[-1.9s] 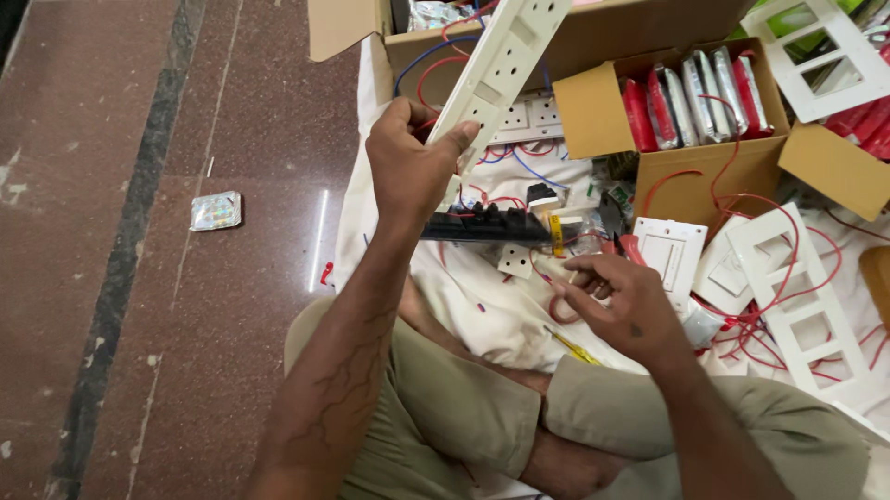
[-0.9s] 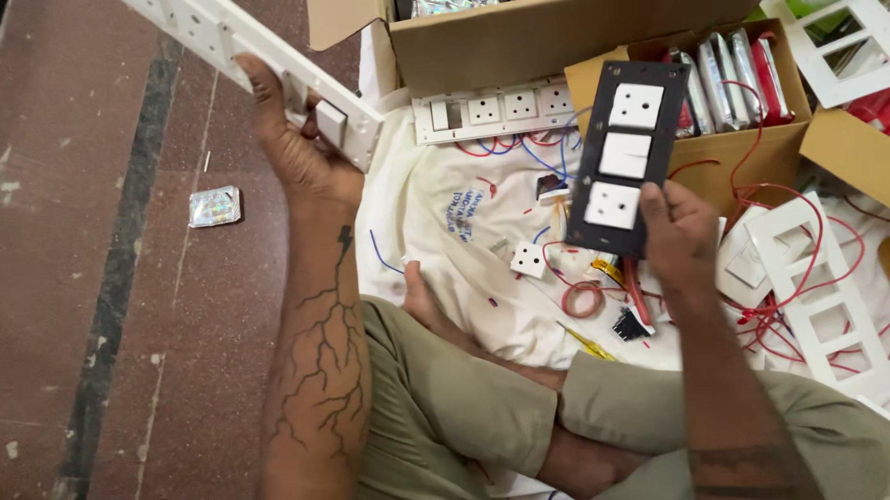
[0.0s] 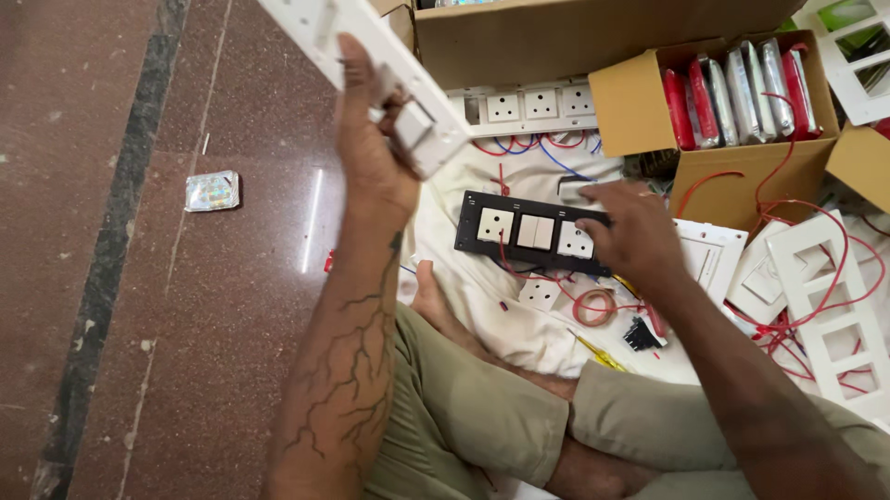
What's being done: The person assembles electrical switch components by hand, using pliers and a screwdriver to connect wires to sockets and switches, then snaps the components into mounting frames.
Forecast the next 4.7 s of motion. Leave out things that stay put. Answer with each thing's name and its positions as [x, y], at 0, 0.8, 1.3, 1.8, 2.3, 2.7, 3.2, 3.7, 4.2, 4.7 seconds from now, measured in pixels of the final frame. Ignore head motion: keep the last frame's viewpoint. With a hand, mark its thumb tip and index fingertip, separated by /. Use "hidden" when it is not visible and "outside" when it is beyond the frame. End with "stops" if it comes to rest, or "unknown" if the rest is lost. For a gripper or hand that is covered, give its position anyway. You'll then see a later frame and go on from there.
white three-socket switch panel: [364, 62] [717, 190] [694, 248] [689, 292] [622, 222] [669, 212] [578, 194] [476, 188] [491, 177] [491, 177]
white three-socket switch panel: [517, 107] [517, 107] [513, 108] [517, 170] [515, 155] [500, 135] stops
black socket switch panel: [535, 232] [539, 244] [539, 244] [539, 244] [539, 244] [539, 244] [543, 263] [524, 262] [542, 258] [530, 240]
left hand: [354, 61]/[383, 57] [578, 170]/[576, 176] [470, 103]/[479, 116] [467, 156]/[458, 154] [483, 168]/[469, 164] [492, 166]/[480, 169] [569, 306]/[570, 251] [572, 298]/[587, 233] [575, 296]/[598, 210] [557, 280]/[585, 200]
right hand: [581, 224]/[587, 195] [807, 270]/[787, 237] [853, 266]/[778, 257] outside/[801, 268] [783, 223]/[726, 228] [841, 221]/[774, 214] [719, 178]/[682, 192] [581, 169]/[578, 152] [611, 264]/[631, 223] [608, 341]/[605, 301]

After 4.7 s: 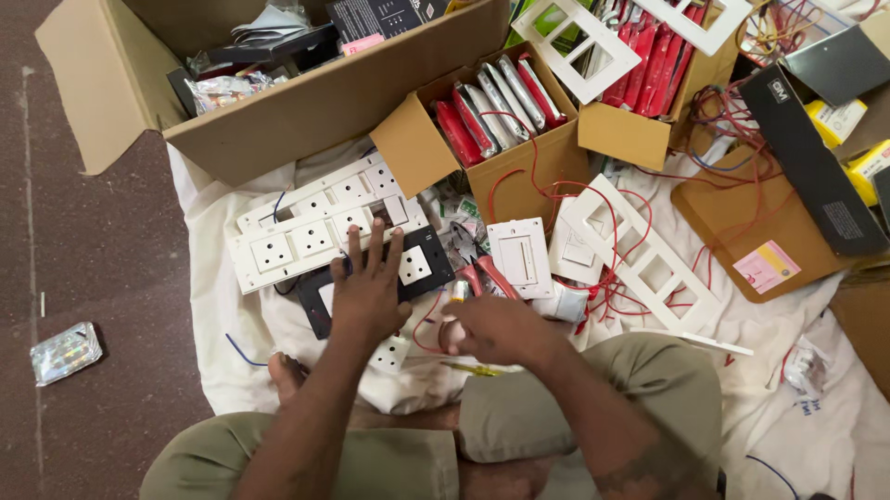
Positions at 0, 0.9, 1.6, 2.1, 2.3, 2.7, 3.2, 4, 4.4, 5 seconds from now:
black socket switch panel: [375, 282] [306, 349] stops
white three-opening cover frame: [574, 44] [571, 32] hidden hidden hidden [634, 131] stops
green LED light box: [553, 21] [553, 21] outside [504, 57] [503, 76] [498, 150] [393, 287] [365, 274] [356, 257] [347, 253]
grey LED driver with cable: hidden hidden hidden hidden hidden hidden [426, 360] [412, 324] [422, 297] [423, 295]
left hand: [405, 311]/[395, 233] [428, 378]/[436, 327] [427, 332]/[428, 312] [429, 335]/[428, 319] [424, 326]/[422, 311] [311, 217]/[295, 204] [319, 231]/[342, 276] [269, 218]/[328, 247] [230, 217]/[299, 233] [218, 216]/[264, 263]
right hand: [458, 347]/[445, 314] [594, 44]/[630, 17] [518, 18]/outside unknown

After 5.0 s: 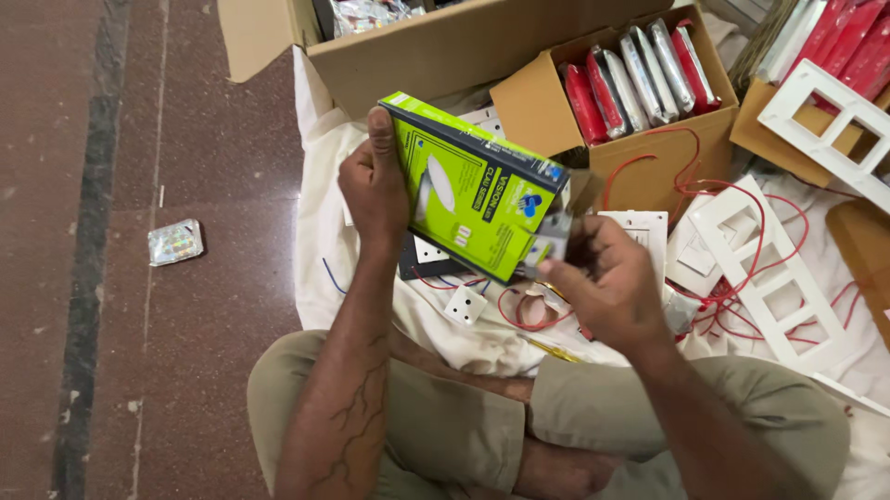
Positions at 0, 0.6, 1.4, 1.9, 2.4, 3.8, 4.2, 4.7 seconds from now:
green LED light box: [473, 187] [339, 159] [370, 138] [699, 52] hidden outside outside hidden
square white LED panel light: hidden [532, 240] [530, 259] [530, 259] [547, 237] [592, 197] [586, 195] [570, 214]
grey LED driver with cable: [552, 243] [678, 237] [598, 255] [606, 264] [606, 264] [536, 335] [541, 333] [545, 333]
clear plastic bag: hidden [532, 233] [532, 249] [532, 249] [546, 226] [569, 186] [571, 186] [558, 203]
left hand: [374, 119]/[395, 179] [207, 119]/[274, 117] [219, 143]/[294, 117] [497, 172]/[493, 196] [535, 221]/[506, 216] [455, 182]/[440, 193] [506, 207]/[508, 190] [510, 203]/[525, 216]
right hand: [547, 265]/[557, 237] [720, 238]/[662, 220] [570, 276]/[580, 229] [748, 128]/[717, 108] [580, 277]/[593, 201] [658, 184]/[630, 185] [639, 189]/[621, 177] [626, 188]/[619, 181]

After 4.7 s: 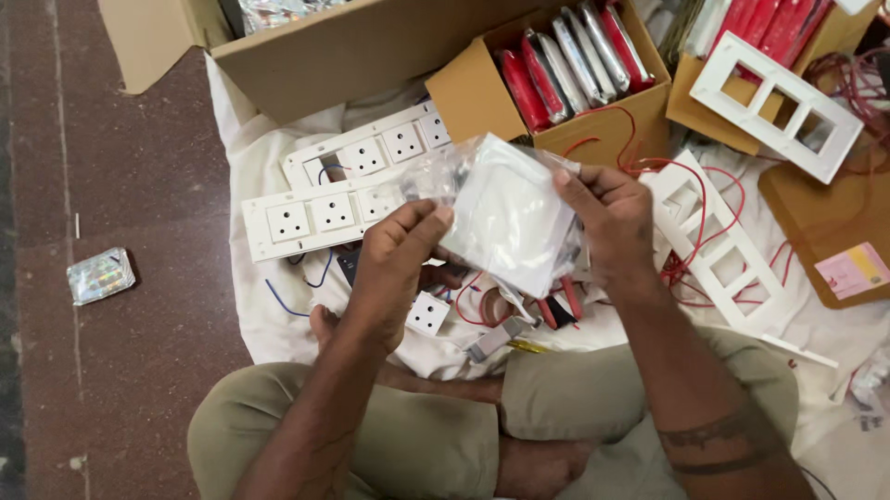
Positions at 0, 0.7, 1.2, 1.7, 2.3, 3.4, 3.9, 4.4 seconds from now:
square white LED panel light: [508, 212] [480, 212] [419, 186] [271, 114] [343, 154] [379, 229] [368, 245] [359, 268]
grey LED driver with cable: [496, 339] [493, 344] [480, 343] [411, 323] [469, 285] [517, 272] [516, 285] [518, 298]
clear plastic bag: [487, 208] [657, 171] [657, 101] [539, 84] stops
left hand: [442, 213]/[462, 222] [477, 239]/[479, 247] [401, 209]/[405, 199] [254, 163]/[299, 159] [303, 171]/[346, 165] [460, 263]/[454, 248] [466, 298]/[471, 272] [483, 315]/[464, 288]
right hand: [558, 181]/[552, 173] [777, 133]/[741, 144] [763, 114]/[767, 95] [452, 331]/[444, 309] [466, 231]/[459, 207] [495, 265]/[502, 243] [489, 287]/[504, 262] [494, 311]/[502, 278]

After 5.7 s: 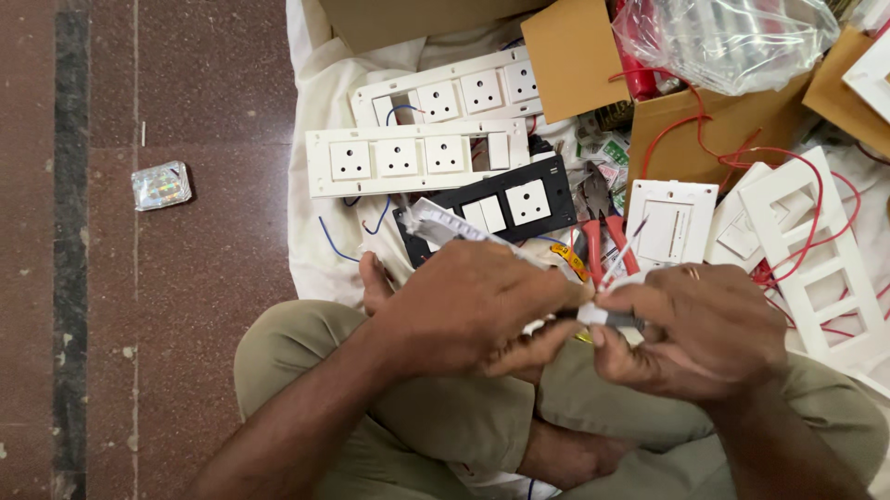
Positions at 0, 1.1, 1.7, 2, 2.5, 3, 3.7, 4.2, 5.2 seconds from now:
square white LED panel light: [459, 229] [519, 315] [524, 256] [499, 254] [478, 242] [489, 247] [544, 156] [413, 216] [542, 150]
grey LED driver with cable: [626, 294] [600, 308] [616, 340] [616, 318] [590, 290] [590, 268] [647, 210] [580, 238] [595, 207]
left hand: [557, 330]/[567, 293] [501, 225]/[535, 236] [478, 145]/[525, 172] [496, 153]/[520, 163] [487, 146]/[443, 110] [482, 218]/[490, 195] [473, 130]/[487, 150] [416, 152]/[461, 141] [480, 122]/[485, 128]
right hand: [600, 315]/[611, 297] [707, 249]/[657, 232] [737, 196]/[682, 205] [761, 177]/[710, 185] [583, 190]/[583, 176] [583, 295]/[607, 235] [648, 197]/[626, 182] [558, 253]/[562, 207] [557, 225]/[564, 187]

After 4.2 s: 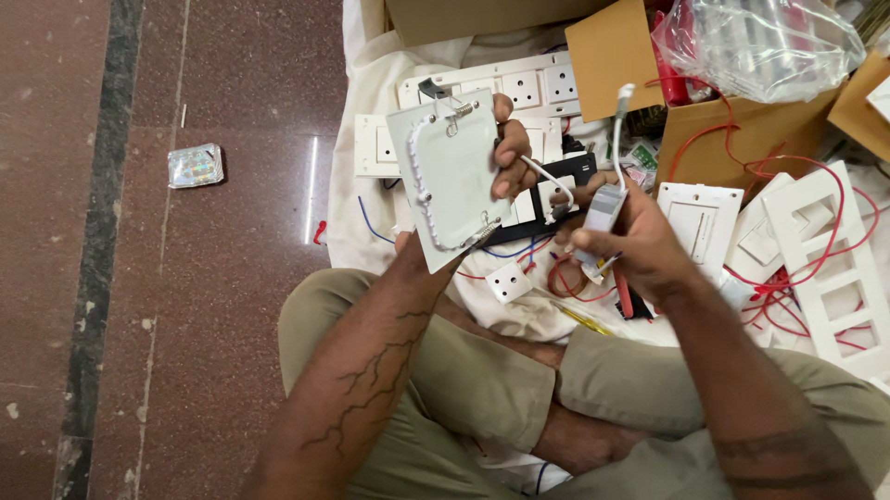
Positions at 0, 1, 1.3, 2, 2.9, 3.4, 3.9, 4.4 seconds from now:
square white LED panel light: [452, 178] [574, 134] [573, 142] [542, 287] [524, 264] [534, 251] [524, 235] [514, 217]
grey LED driver with cable: [601, 222] [616, 198] [629, 208] [636, 211] [625, 248] [617, 205] [613, 242] [608, 242]
left hand: [457, 124]/[500, 117] [517, 105]/[518, 116] [507, 101]/[522, 117] [601, 218]/[591, 219] [569, 197]/[583, 203] [579, 183]/[593, 187] [583, 172]/[602, 160] [584, 185]/[603, 167]
right hand: [579, 235]/[586, 193] [579, 212]/[588, 178] [593, 207]/[605, 175] [595, 232]/[607, 199] [650, 195]/[626, 166] [616, 215]/[615, 172] [632, 201]/[648, 176] [621, 204]/[642, 176]

